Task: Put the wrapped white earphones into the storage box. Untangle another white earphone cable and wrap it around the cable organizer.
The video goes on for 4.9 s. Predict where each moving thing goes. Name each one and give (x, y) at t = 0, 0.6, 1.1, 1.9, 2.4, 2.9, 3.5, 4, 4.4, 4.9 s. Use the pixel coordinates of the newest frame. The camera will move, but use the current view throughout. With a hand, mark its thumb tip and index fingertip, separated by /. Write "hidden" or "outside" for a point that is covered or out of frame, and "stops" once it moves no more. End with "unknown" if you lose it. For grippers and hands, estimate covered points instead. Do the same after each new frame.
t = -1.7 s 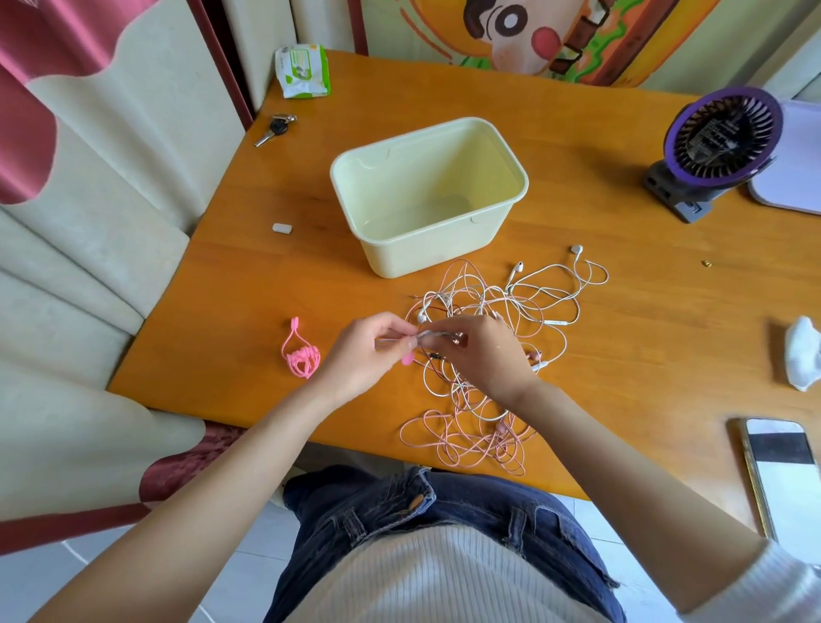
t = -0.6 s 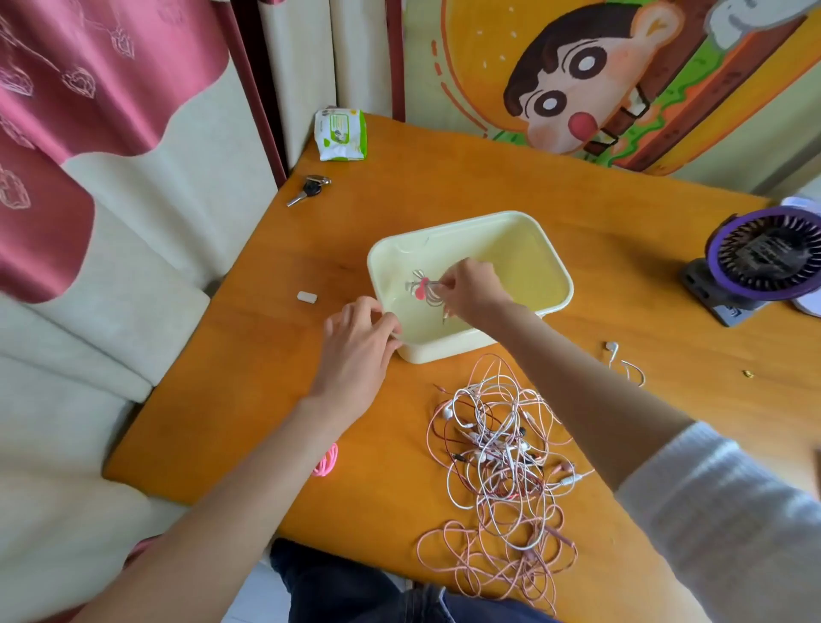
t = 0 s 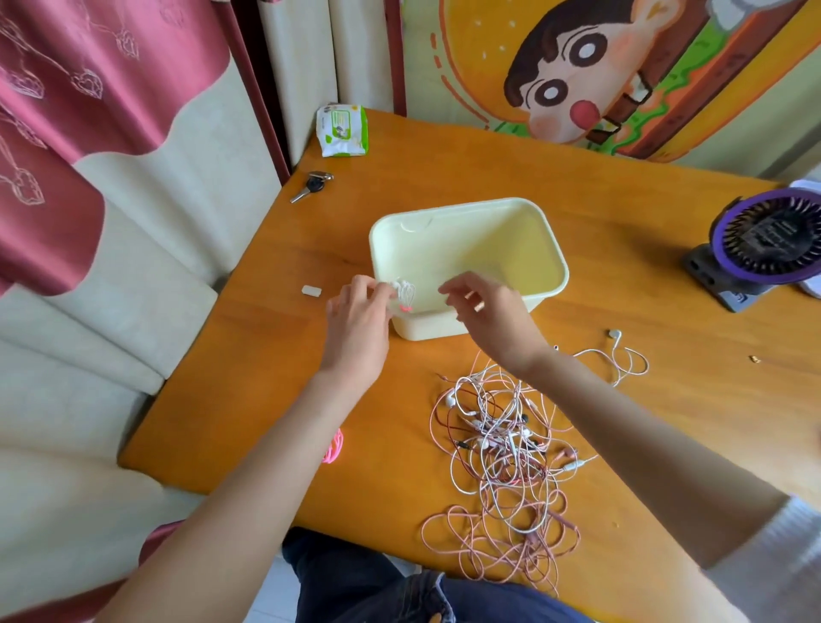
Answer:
white earphones: (564, 379) (584, 416) (585, 452) (429, 403) (379, 397) (396, 403) (402, 367) (424, 317) (414, 310) (368, 373)
tangle of pink and white cables: (503, 469) (503, 469) (503, 469) (503, 469) (495, 484) (476, 489) (482, 479) (475, 470) (475, 470) (440, 474)
left hand: (382, 309)/(390, 294) (464, 407)/(461, 420) (446, 402)/(444, 419) (408, 340)/(423, 365) (312, 284)/(335, 298) (392, 367)/(397, 323) (374, 270)/(400, 293) (384, 330)/(391, 308) (470, 364)/(477, 360) (409, 309)/(426, 328)
right hand: (455, 295)/(440, 291) (466, 468)/(455, 451) (476, 399)/(473, 396) (436, 343)/(423, 348) (493, 427)/(491, 430) (450, 364)/(448, 365) (448, 390)/(448, 402) (465, 313)/(460, 334) (444, 260)/(445, 292) (426, 367)/(421, 391)

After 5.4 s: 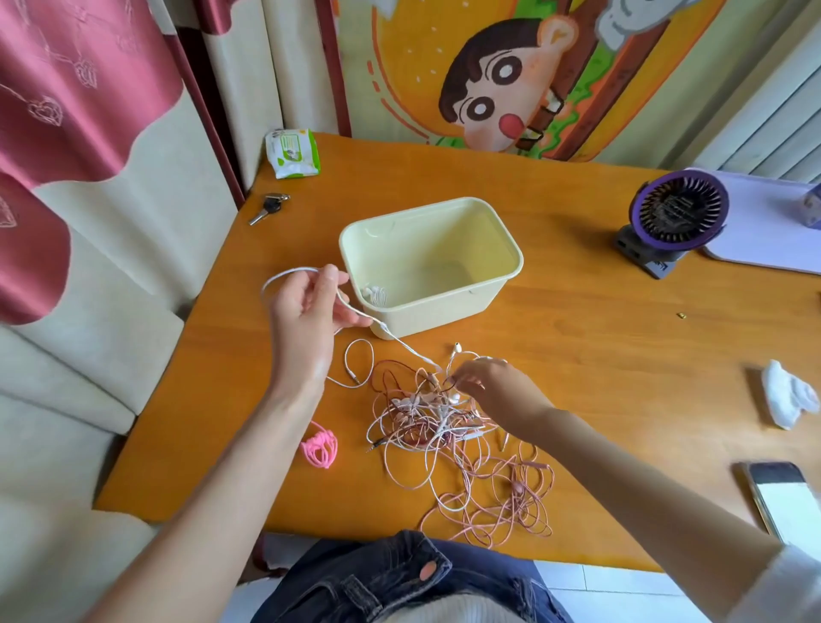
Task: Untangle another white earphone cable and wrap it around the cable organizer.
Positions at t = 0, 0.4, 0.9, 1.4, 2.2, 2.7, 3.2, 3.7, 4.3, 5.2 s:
white earphones: (382, 328) (381, 318) (438, 298) (397, 317) (409, 327) (412, 333) (418, 338) (416, 336) (420, 343) (391, 338)
tangle of pink and white cables: (446, 443) (444, 444) (448, 432) (440, 429) (444, 437) (439, 434) (448, 442) (446, 430) (452, 435) (439, 426)
left hand: (326, 265)/(347, 278) (322, 255)/(345, 262) (449, 349)/(468, 352) (405, 315)/(428, 325) (431, 367)/(434, 362) (404, 366)/(405, 373) (435, 375)/(437, 371) (412, 371)/(411, 377) (445, 369)/(445, 361) (400, 346)/(415, 373)
right hand: (457, 383)/(451, 382) (411, 382)/(407, 390) (440, 253)/(430, 267) (416, 330)/(402, 350) (427, 357)/(430, 376) (443, 356)/(436, 368) (453, 343)/(444, 351) (446, 342)/(443, 353) (453, 337)/(444, 347) (435, 382)/(430, 373)

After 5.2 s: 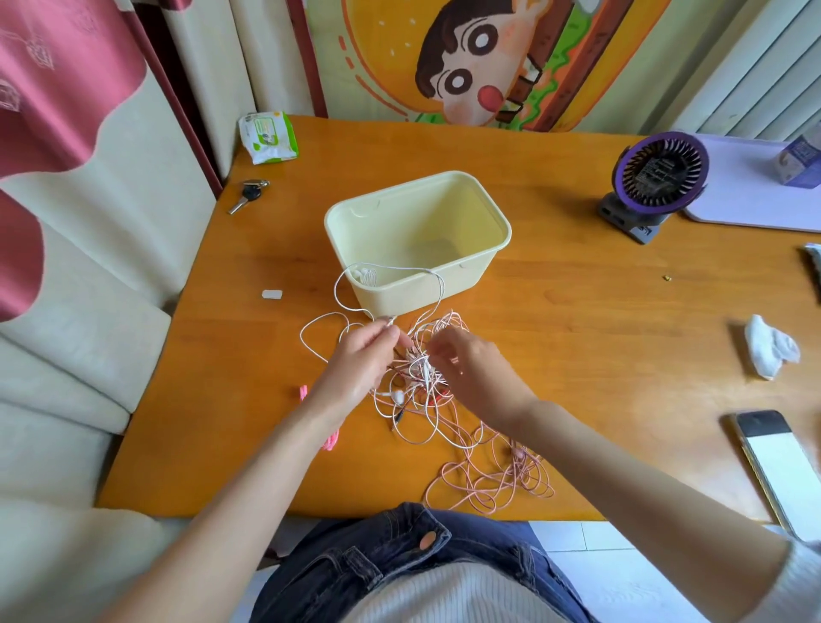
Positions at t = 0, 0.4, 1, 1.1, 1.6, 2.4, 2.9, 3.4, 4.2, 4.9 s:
white earphones: (385, 315) (363, 341) (335, 337) (335, 336) (347, 343) (353, 351) (351, 365) (326, 330) (357, 359) (327, 357)
left hand: (395, 322)/(412, 347) (363, 330)/(373, 355) (302, 316)/(316, 294) (303, 314)/(313, 291) (358, 326)/(380, 342) (352, 330)/(371, 352) (346, 349)/(366, 371) (293, 289)/(313, 268) (342, 325)/(375, 315) (325, 329)/(351, 320)
right hand: (432, 355)/(427, 348) (395, 336)/(401, 353) (389, 340)/(384, 355) (387, 345)/(381, 359) (383, 353)/(383, 367) (386, 333)/(388, 341) (407, 326)/(406, 334) (379, 360)/(368, 368) (388, 310)/(387, 334) (354, 391)/(344, 402)

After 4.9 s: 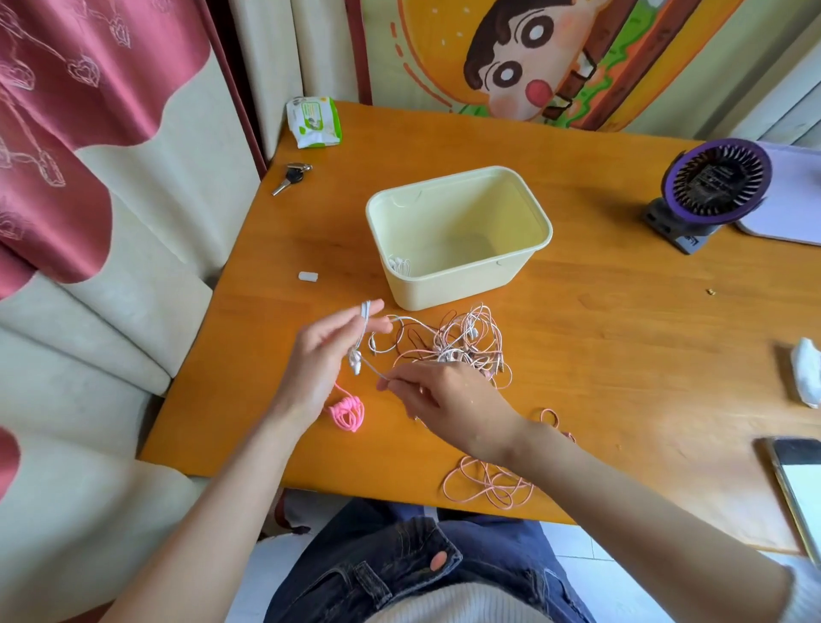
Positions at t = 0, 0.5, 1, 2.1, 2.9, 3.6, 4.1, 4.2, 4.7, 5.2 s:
white earphones: (364, 342) (404, 370) (405, 330) (471, 381) (431, 420) (393, 352) (433, 406) (424, 411) (397, 395) (407, 413)
left hand: (364, 315)/(390, 308) (400, 348)/(424, 360) (379, 296)/(418, 279) (452, 344)/(483, 333) (426, 414)/(437, 457) (396, 326)/(421, 317) (432, 388)/(437, 433) (425, 375)/(436, 399) (392, 365)/(409, 365) (389, 385)/(415, 403)
right hand: (389, 378)/(377, 387) (428, 314)/(431, 330) (441, 358)/(427, 366) (475, 383)/(496, 418) (452, 365)/(463, 379) (432, 396)/(426, 408) (451, 358)/(450, 375) (448, 354)/(448, 374) (429, 408)/(426, 428) (418, 437)/(411, 451)

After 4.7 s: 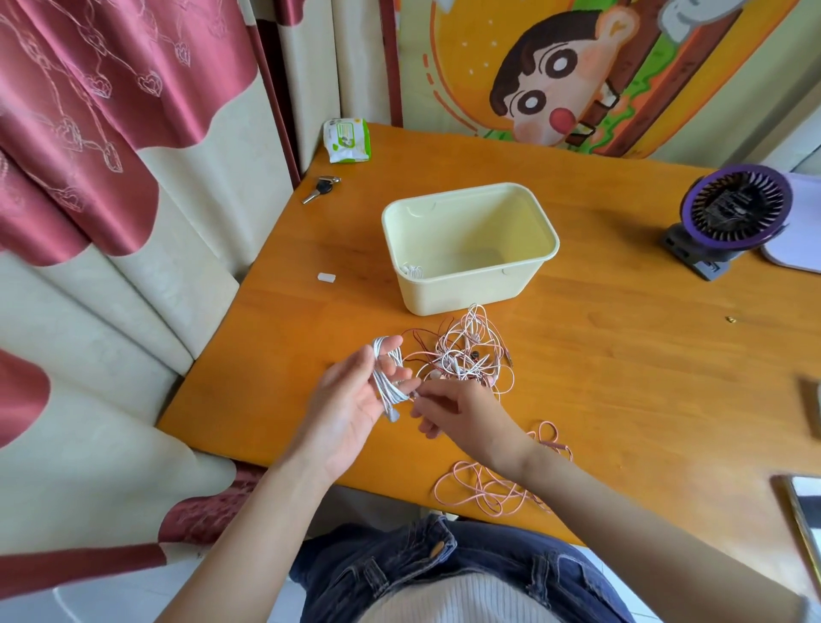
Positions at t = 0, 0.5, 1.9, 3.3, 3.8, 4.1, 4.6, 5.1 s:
white earphones: (387, 379) (397, 399) (331, 414) (325, 399) (326, 399) (343, 401) stops
bright pink cable organizer: (347, 378) (347, 378) (356, 426) (370, 404) (361, 403) (365, 416) (363, 405) (370, 417)
left hand: (382, 345)/(401, 351) (381, 370)/(404, 388) (350, 427)/(344, 412) (341, 397)/(336, 416) (343, 398)/(337, 413) (368, 397)/(351, 419) (359, 392)/(348, 414) (372, 404)/(371, 419)
right hand: (419, 397)/(414, 415) (407, 425)/(399, 437) (373, 431)/(362, 411) (381, 396)/(387, 390) (370, 404)/(370, 389) (373, 410)/(367, 379) (378, 404)/(374, 385) (381, 410)/(371, 396)

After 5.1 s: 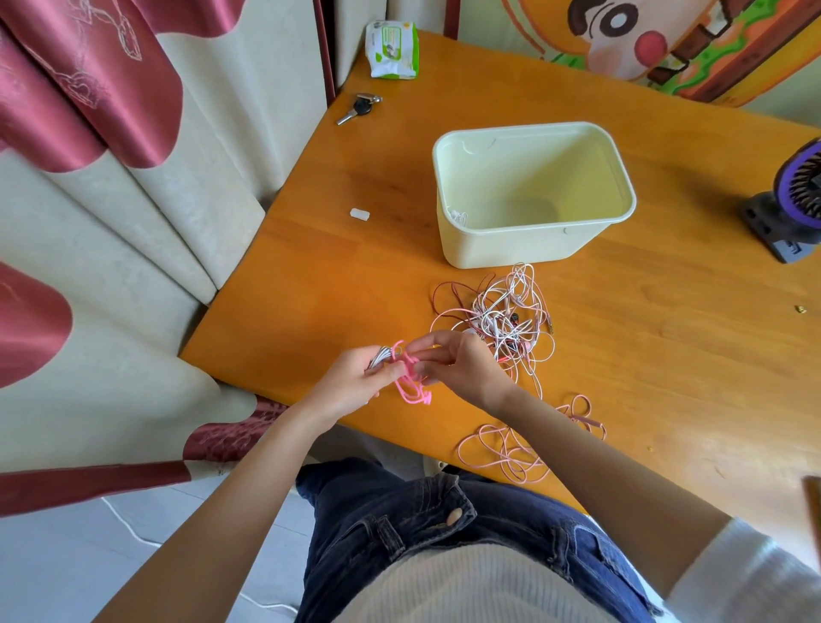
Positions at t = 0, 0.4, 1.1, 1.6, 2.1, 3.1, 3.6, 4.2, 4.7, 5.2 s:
white earphones: (378, 358) (383, 356) (350, 355) (372, 338) (415, 360) (364, 306) (386, 318) (368, 303) (348, 286) (372, 338)
bright pink cable organizer: (410, 379) (415, 374) (378, 362) (403, 366) (415, 365) (370, 350) (388, 374) (364, 367) (419, 361) (407, 360)
left hand: (407, 362)/(404, 377) (410, 353)/(407, 372) (370, 350)/(359, 368) (385, 353)/(388, 330) (442, 372)/(429, 375) (377, 301)/(392, 298) (384, 296)/(404, 295) (357, 265)/(359, 256) (335, 256)/(346, 249) (401, 350)/(395, 318)
right hand: (415, 368)/(406, 353) (409, 370)/(409, 343) (463, 323)/(459, 316) (459, 336)/(454, 334) (445, 378)/(451, 385) (440, 337)/(438, 344) (384, 335)/(387, 341) (357, 369)/(352, 353) (409, 361)/(410, 347) (411, 344)/(410, 342)

